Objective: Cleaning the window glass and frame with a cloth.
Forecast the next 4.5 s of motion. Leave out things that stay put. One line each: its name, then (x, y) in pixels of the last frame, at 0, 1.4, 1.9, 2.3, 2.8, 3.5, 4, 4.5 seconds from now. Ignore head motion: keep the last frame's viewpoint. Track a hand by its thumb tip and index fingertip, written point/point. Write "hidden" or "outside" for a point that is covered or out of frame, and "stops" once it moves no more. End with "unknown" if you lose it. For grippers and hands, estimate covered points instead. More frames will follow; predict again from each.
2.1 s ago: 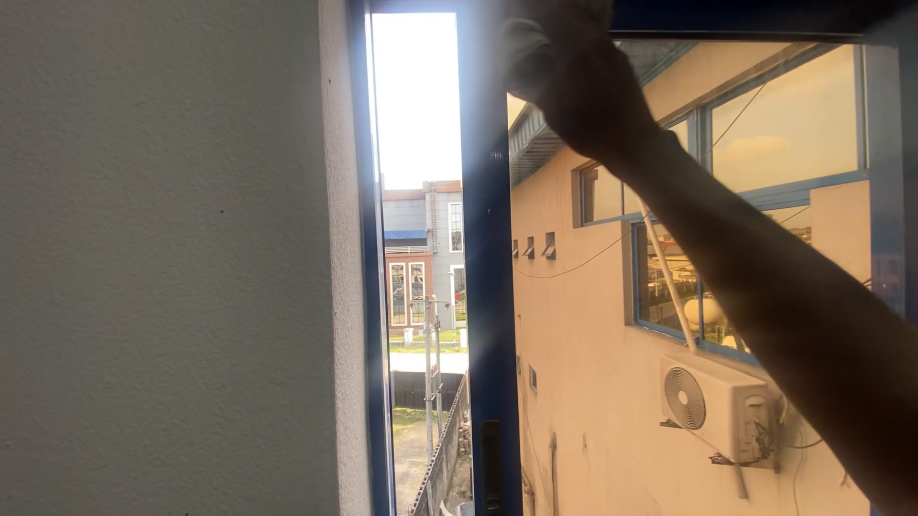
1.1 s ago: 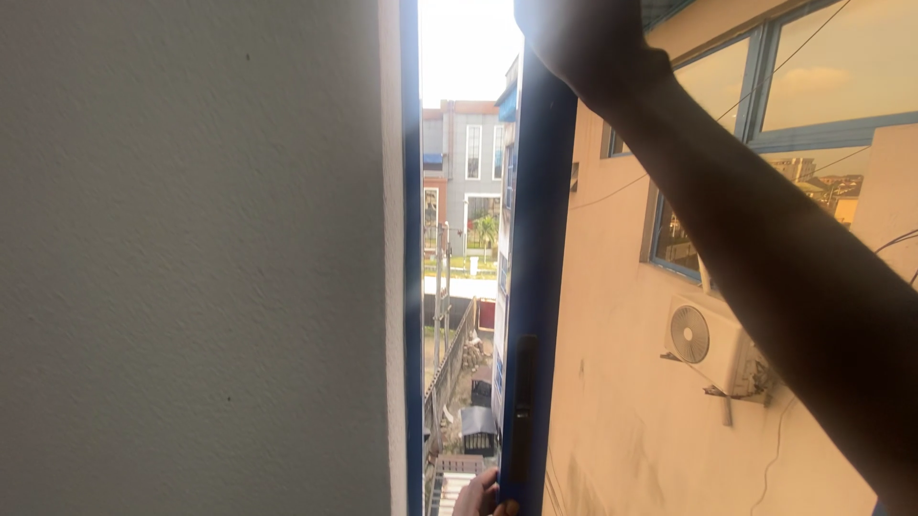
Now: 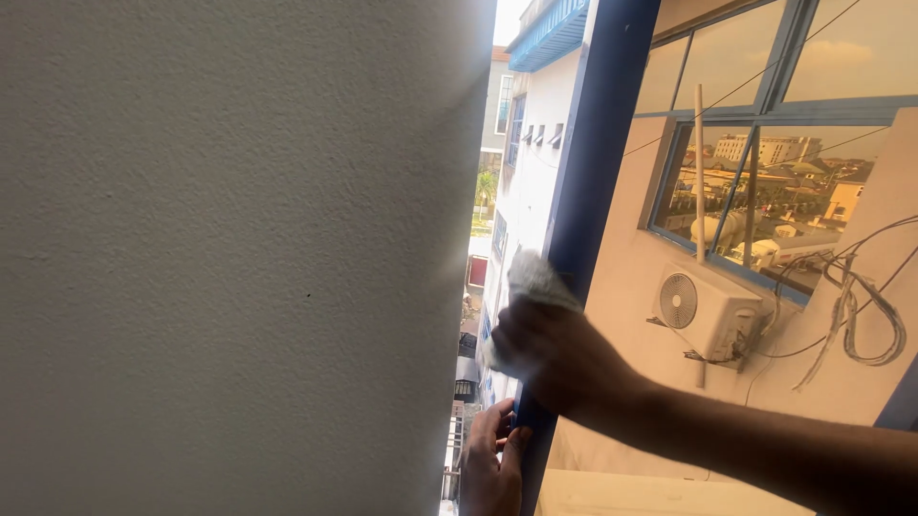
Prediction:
grey-green cleaning cloth: (531, 294) (524, 320) outside (498, 515) (497, 506) (538, 504) outside (604, 390)
blue-framed sliding window pane: (746, 272) (690, 379) (650, 404) (642, 411) (671, 401) (675, 411) (676, 392) (732, 375)
left hand: (521, 426)/(515, 396) (507, 372)/(500, 321) (541, 292)/(544, 309) (545, 302)/(552, 312) (552, 301)/(550, 303) (529, 305)/(532, 294) (540, 333)/(533, 319) (525, 384)/(531, 403)
right hand: (558, 313)/(554, 303) (515, 399)/(494, 378) outside outside outside outside outside (581, 445)/(575, 413)

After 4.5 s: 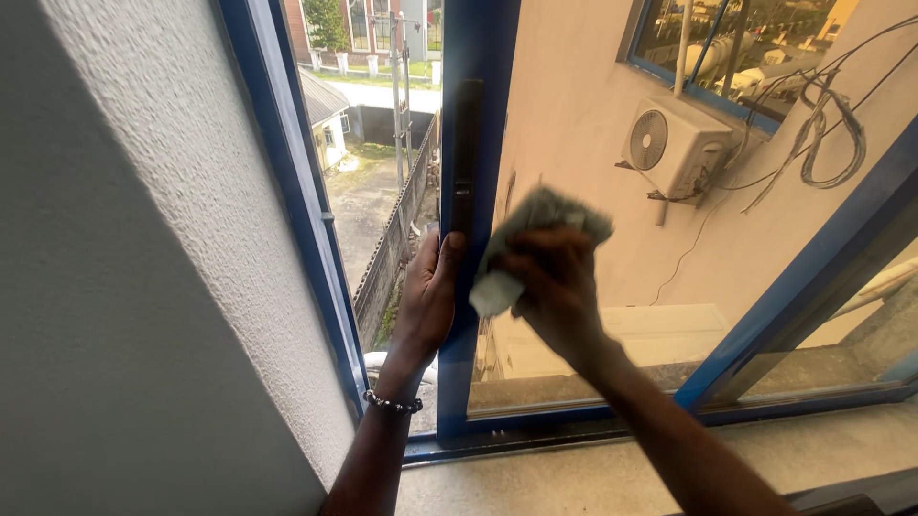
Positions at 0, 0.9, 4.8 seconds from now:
grey-green cleaning cloth: (538, 236) (518, 289) outside
right hand: (516, 289)/(506, 259) (489, 331)/(489, 283) outside

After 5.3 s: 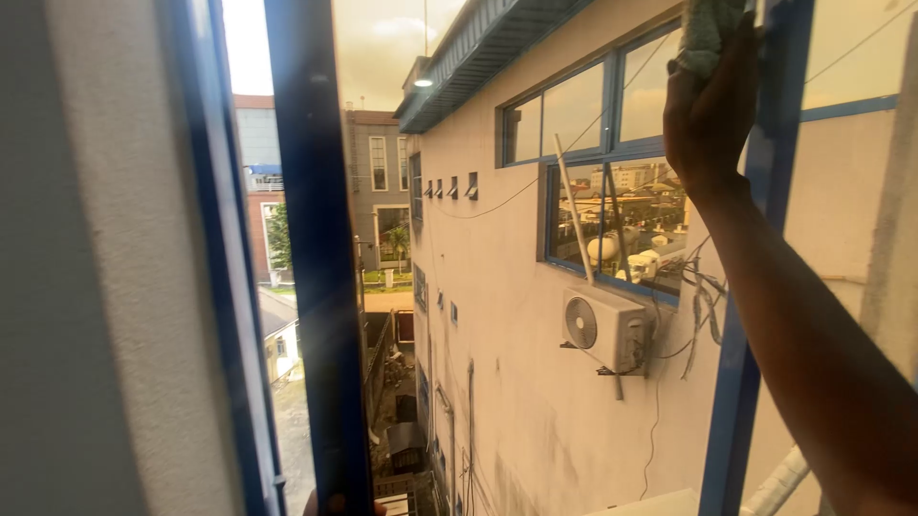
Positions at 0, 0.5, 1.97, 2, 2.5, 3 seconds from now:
grey-green cleaning cloth: (709, 36) hidden hidden hidden (527, 433) (581, 242)
blue-framed sliding window pane: hidden (555, 278) (535, 299) (536, 300) (531, 302) (533, 308)
right hand: (680, 77)/(727, 25) (466, 38)/(468, 35) unknown

